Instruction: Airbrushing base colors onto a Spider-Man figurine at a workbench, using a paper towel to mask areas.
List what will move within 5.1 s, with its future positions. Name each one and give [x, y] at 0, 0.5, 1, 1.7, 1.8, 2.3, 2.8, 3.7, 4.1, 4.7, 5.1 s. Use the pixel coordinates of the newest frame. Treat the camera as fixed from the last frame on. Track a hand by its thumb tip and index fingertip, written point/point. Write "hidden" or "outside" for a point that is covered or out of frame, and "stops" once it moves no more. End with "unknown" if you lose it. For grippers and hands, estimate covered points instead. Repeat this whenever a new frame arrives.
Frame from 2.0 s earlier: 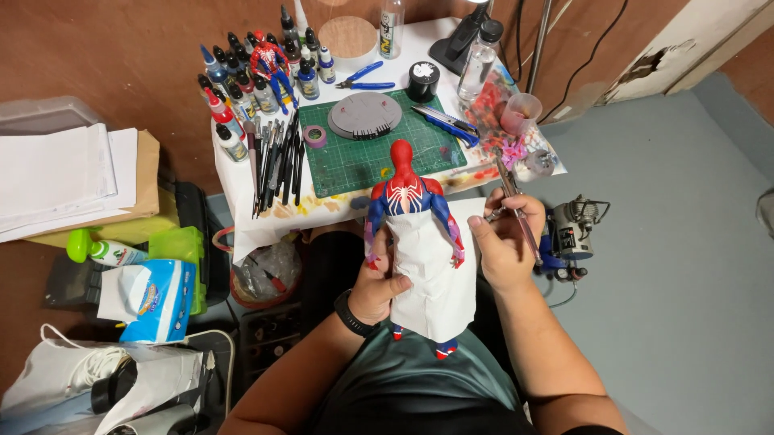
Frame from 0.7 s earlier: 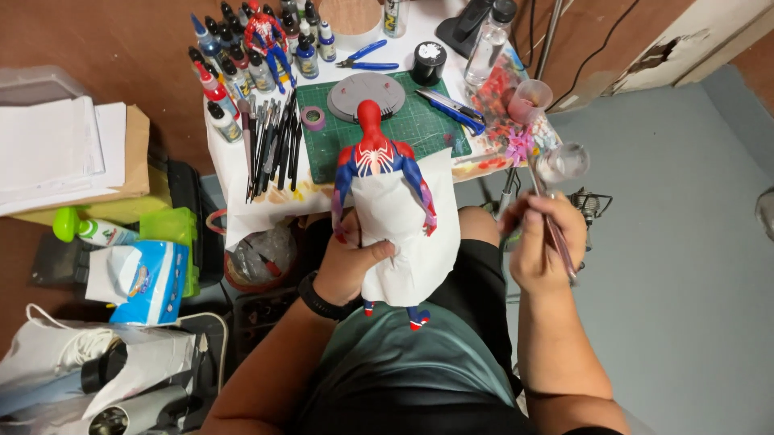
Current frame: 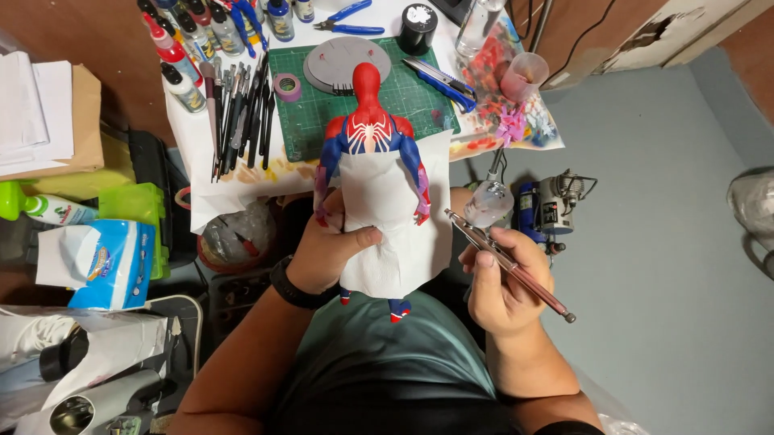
large Spider-Man figurine: [373, 184] [373, 185] [371, 185] [371, 185] [370, 185] [371, 185] [373, 187] [389, 206] [391, 208] [340, 190] [209, 195]
white paper towel: [393, 220] [394, 219] [392, 220] [391, 220] [391, 219] [390, 221] [392, 224] [402, 239] [403, 242] [380, 232] [252, 271]
airbrush with paint cup: [498, 256] [490, 257] [491, 256] [492, 257] [492, 258] [493, 258] [495, 258] [497, 221] [497, 213] [526, 229] [511, 237]
left hand: [380, 233]/[363, 178] [383, 237]/[367, 185] [384, 236]/[373, 189] [383, 235]/[374, 188] [383, 236]/[373, 191] [382, 235]/[371, 189] [380, 235]/[371, 192] [398, 252]/[384, 202] [400, 253]/[395, 208] [333, 251]/[358, 217] [217, 212]/[258, 199]
right hand: [486, 253]/[496, 231] [474, 250]/[486, 233] [476, 248]/[488, 231] [473, 252]/[484, 235] [478, 253]/[489, 235] [475, 256]/[490, 252] [477, 255]/[487, 247] [447, 219]/[499, 222] [457, 212]/[501, 210] [480, 238]/[528, 235] [470, 236]/[512, 229]

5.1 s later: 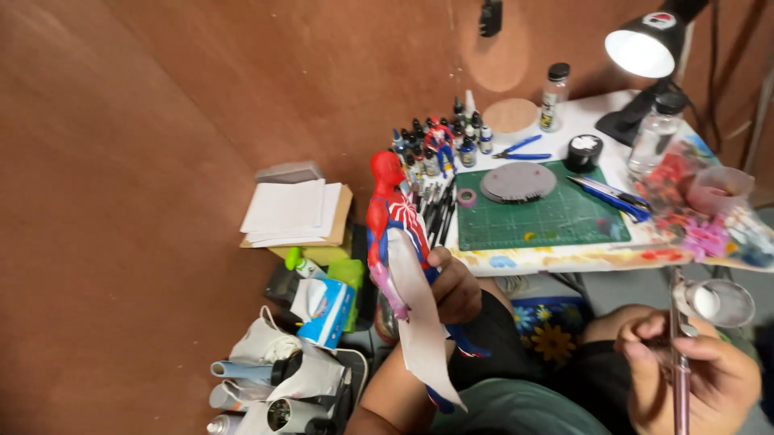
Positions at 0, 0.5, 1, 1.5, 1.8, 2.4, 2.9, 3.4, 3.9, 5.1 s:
large Spider-Man figurine: [405, 260] [468, 252] [502, 266] stops
white paper towel: [420, 317] [512, 294] [522, 298] [521, 302] stops
airbrush with paint cup: [681, 350] [699, 387] [642, 363] [635, 352] stops
left hand: [406, 274]/[434, 265] [476, 295]/[441, 244] [512, 316]/[500, 278] [515, 315]/[501, 283] [514, 314]/[499, 284] [508, 314]/[499, 283] [509, 313]/[500, 283] stops
right hand: [627, 340]/[681, 341] [676, 379]/[716, 372] [619, 350]/[634, 335] [606, 335]/[620, 322] [609, 337]/[624, 322] [608, 339]/[624, 327] [604, 341]/[621, 329] [603, 337]/[621, 327] [609, 337]/[626, 325] [603, 341]/[623, 332]

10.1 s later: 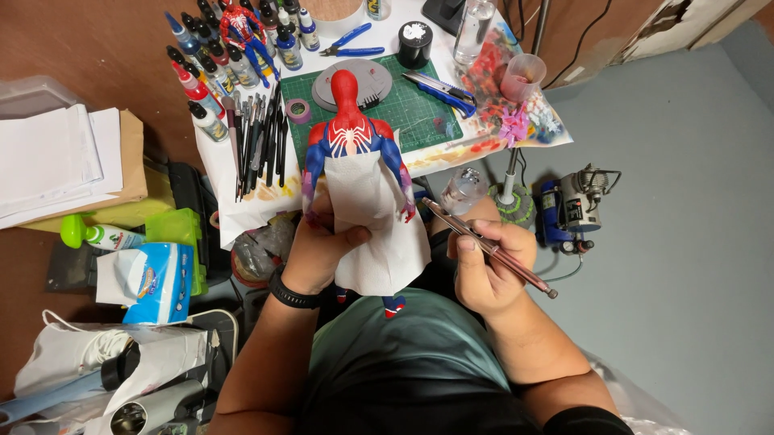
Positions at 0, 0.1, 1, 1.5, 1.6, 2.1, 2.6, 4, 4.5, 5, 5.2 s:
large Spider-Man figurine: [358, 186] [358, 186] [355, 187] [357, 187] [357, 187] [354, 187] [352, 187] [341, 174] [226, 173] [282, 158] [325, 221]
white paper towel: [376, 222] [376, 223] [374, 223] [375, 223] [375, 223] [373, 223] [371, 222] [377, 198] [293, 211] [339, 159] [319, 142]
airbrush with paint cup: [480, 242] [480, 241] [473, 242] [475, 243] [475, 244] [475, 242] [471, 242] [519, 244] [513, 229] [517, 225] [518, 218]
left hand: [371, 236]/[359, 203] [371, 235]/[359, 203] [370, 233]/[357, 201] [369, 236]/[356, 202] [371, 235]/[359, 201] [370, 233]/[357, 200] [369, 232]/[355, 199] [352, 207]/[337, 146] [279, 150]/[234, 78] [306, 191]/[285, 154] [259, 215]/[281, 179]
right hand: [453, 240]/[468, 227] [454, 239]/[468, 228] [452, 240]/[466, 229] [451, 243]/[466, 231] [450, 242]/[466, 232] [452, 239]/[471, 233] [454, 239]/[470, 233] [507, 242]/[519, 237] [505, 226]/[516, 224] [508, 224]/[516, 217] [510, 221]/[516, 213]

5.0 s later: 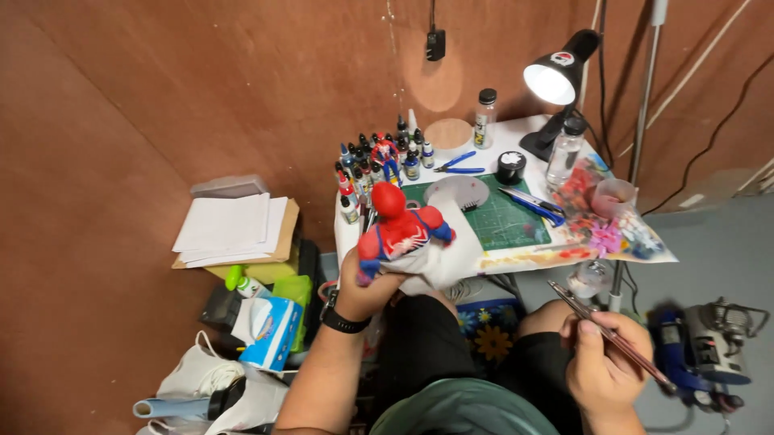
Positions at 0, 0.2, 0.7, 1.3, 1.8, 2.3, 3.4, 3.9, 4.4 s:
large Spider-Man figurine: [399, 242] [428, 283] [423, 302] [455, 318] [452, 321] [454, 332] [454, 320] stops
white paper towel: [440, 248] [433, 229] [447, 256] [458, 269] [457, 281] [457, 300] [459, 293] stops
airbrush with paint cup: [599, 326] [601, 321] [623, 318] [573, 346] [546, 355] [602, 355] [578, 356] [572, 352] [570, 351]
left hand: [412, 268]/[402, 240] [386, 271]/[404, 250] [428, 316]/[433, 292] [459, 313]/[467, 314] [457, 331]/[473, 316] [449, 339]/[480, 337] [448, 339]/[477, 329] stops
right hand: [589, 324]/[597, 319] [592, 322]/[599, 316] [610, 320]/[617, 314] [557, 351]/[550, 349] [535, 358]/[525, 355] [589, 361]/[587, 349] [559, 347]/[559, 336] stops

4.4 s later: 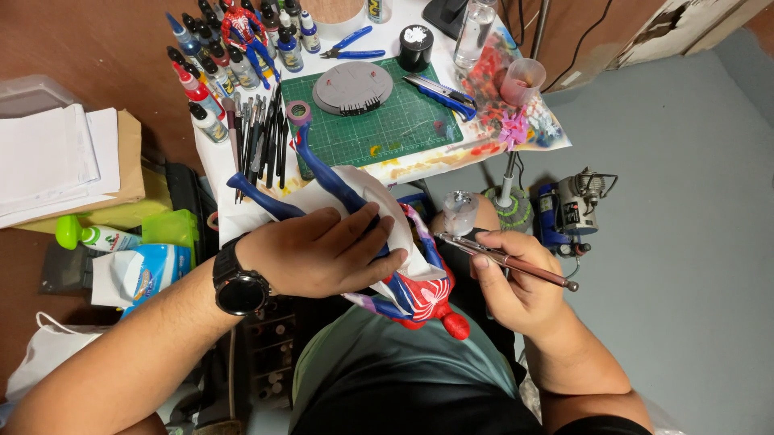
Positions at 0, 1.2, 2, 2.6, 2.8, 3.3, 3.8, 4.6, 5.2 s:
large Spider-Man figurine: [374, 248] [373, 249] [373, 250] [372, 249] [372, 249] [371, 250] [370, 249] [374, 257] [349, 270]
white paper towel: [375, 213] [378, 213] [380, 215] [379, 214] [379, 214] [377, 215] [377, 214] [370, 226] [332, 225]
airbrush with paint cup: [496, 256] [494, 251] [494, 251] [492, 255] [492, 254] [489, 255] [487, 255] [512, 258] [564, 254]
left hand: [374, 269]/[400, 252] [369, 269]/[401, 254] [370, 269]/[404, 254] [370, 268]/[401, 255] [371, 268]/[402, 254] [370, 268]/[401, 254] [370, 268]/[401, 254] [364, 272]/[404, 266] [326, 248]/[324, 248]
right hand: [483, 256]/[485, 240] [474, 251]/[478, 238] [474, 251]/[478, 237] [475, 256]/[479, 243] [476, 254]/[480, 241] [472, 255]/[477, 238] [470, 256]/[478, 249] [492, 258]/[497, 245] [552, 247]/[568, 247]

